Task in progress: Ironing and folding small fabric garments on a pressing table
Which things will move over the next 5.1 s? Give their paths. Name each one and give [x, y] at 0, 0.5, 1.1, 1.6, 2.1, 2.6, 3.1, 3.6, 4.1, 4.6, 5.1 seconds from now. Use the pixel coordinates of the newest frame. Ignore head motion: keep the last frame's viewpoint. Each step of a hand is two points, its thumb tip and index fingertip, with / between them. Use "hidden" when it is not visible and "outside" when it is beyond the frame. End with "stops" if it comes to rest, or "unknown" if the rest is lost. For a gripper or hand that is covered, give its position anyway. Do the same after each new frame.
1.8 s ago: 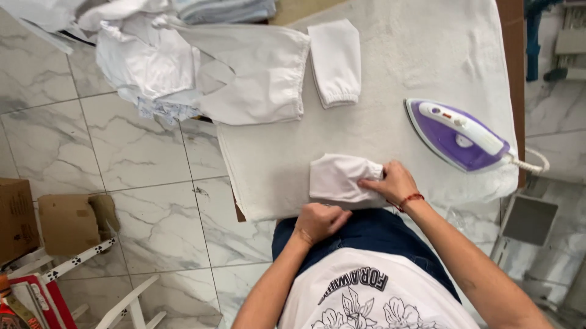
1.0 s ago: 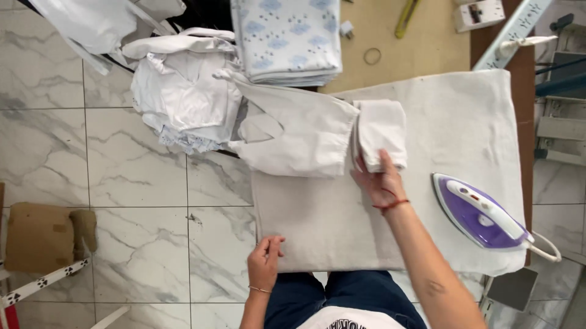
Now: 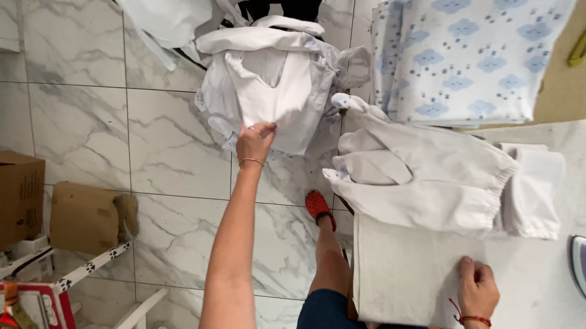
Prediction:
white footed baby pants: [271, 95] outside outside outside outside [489, 296] [459, 270] [463, 273] [465, 276] [469, 277] [471, 279]
left hand: [275, 134]/[274, 129] outside outside outside outside [432, 321]/[444, 328] [416, 290]/[405, 290] [468, 315]/[479, 317] outside/[547, 327] outside/[543, 322] [539, 327]/[522, 316]
right hand: [469, 261]/[466, 270] outside outside outside outside outside outside/[546, 328] outside [563, 328]/[566, 317] [555, 320]/[548, 316] [558, 327]/[550, 321]

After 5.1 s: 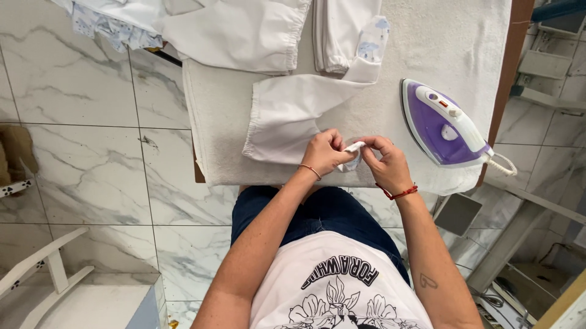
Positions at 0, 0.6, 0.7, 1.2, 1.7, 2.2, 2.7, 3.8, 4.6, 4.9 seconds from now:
white footed baby pants: [297, 118] [296, 116] [296, 117] [295, 116] [295, 116] [297, 116] [296, 120] [287, 110] [284, 109] [285, 114]
purple and white iron: [446, 124] [446, 124] [446, 124] [446, 124] [446, 124] [446, 124] [438, 122] [301, 153] [299, 152] [345, 165]
left hand: [353, 155]/[340, 147] [345, 149]/[342, 135] [345, 148]/[342, 139] [352, 157]/[340, 142] [353, 153]/[345, 146] [374, 172]/[368, 156] [310, 163]/[309, 163] [245, 148]/[240, 146] [235, 145]/[232, 143] [267, 110]/[244, 99]
right hand: [362, 147]/[357, 143] [363, 149]/[359, 138] [363, 150]/[358, 138] [363, 150]/[358, 139] [360, 149]/[358, 139] [377, 150]/[375, 134] [432, 130]/[449, 105] [283, 172]/[274, 145] [281, 169]/[270, 144] [324, 178]/[318, 152]

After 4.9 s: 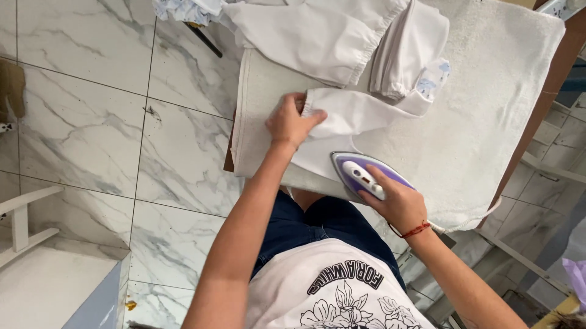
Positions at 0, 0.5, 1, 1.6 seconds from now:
white footed baby pants: [339, 123] [347, 106] [334, 107] [333, 121]
purple and white iron: [375, 183] [336, 138] [343, 153] [351, 169]
left hand: [325, 116]/[300, 99] [308, 89]/[297, 84] [308, 90]/[298, 85] [305, 93]/[298, 93]
right hand: [361, 192]/[364, 167] [323, 149]/[336, 120] [331, 155]/[344, 129] [330, 180]/[330, 155]

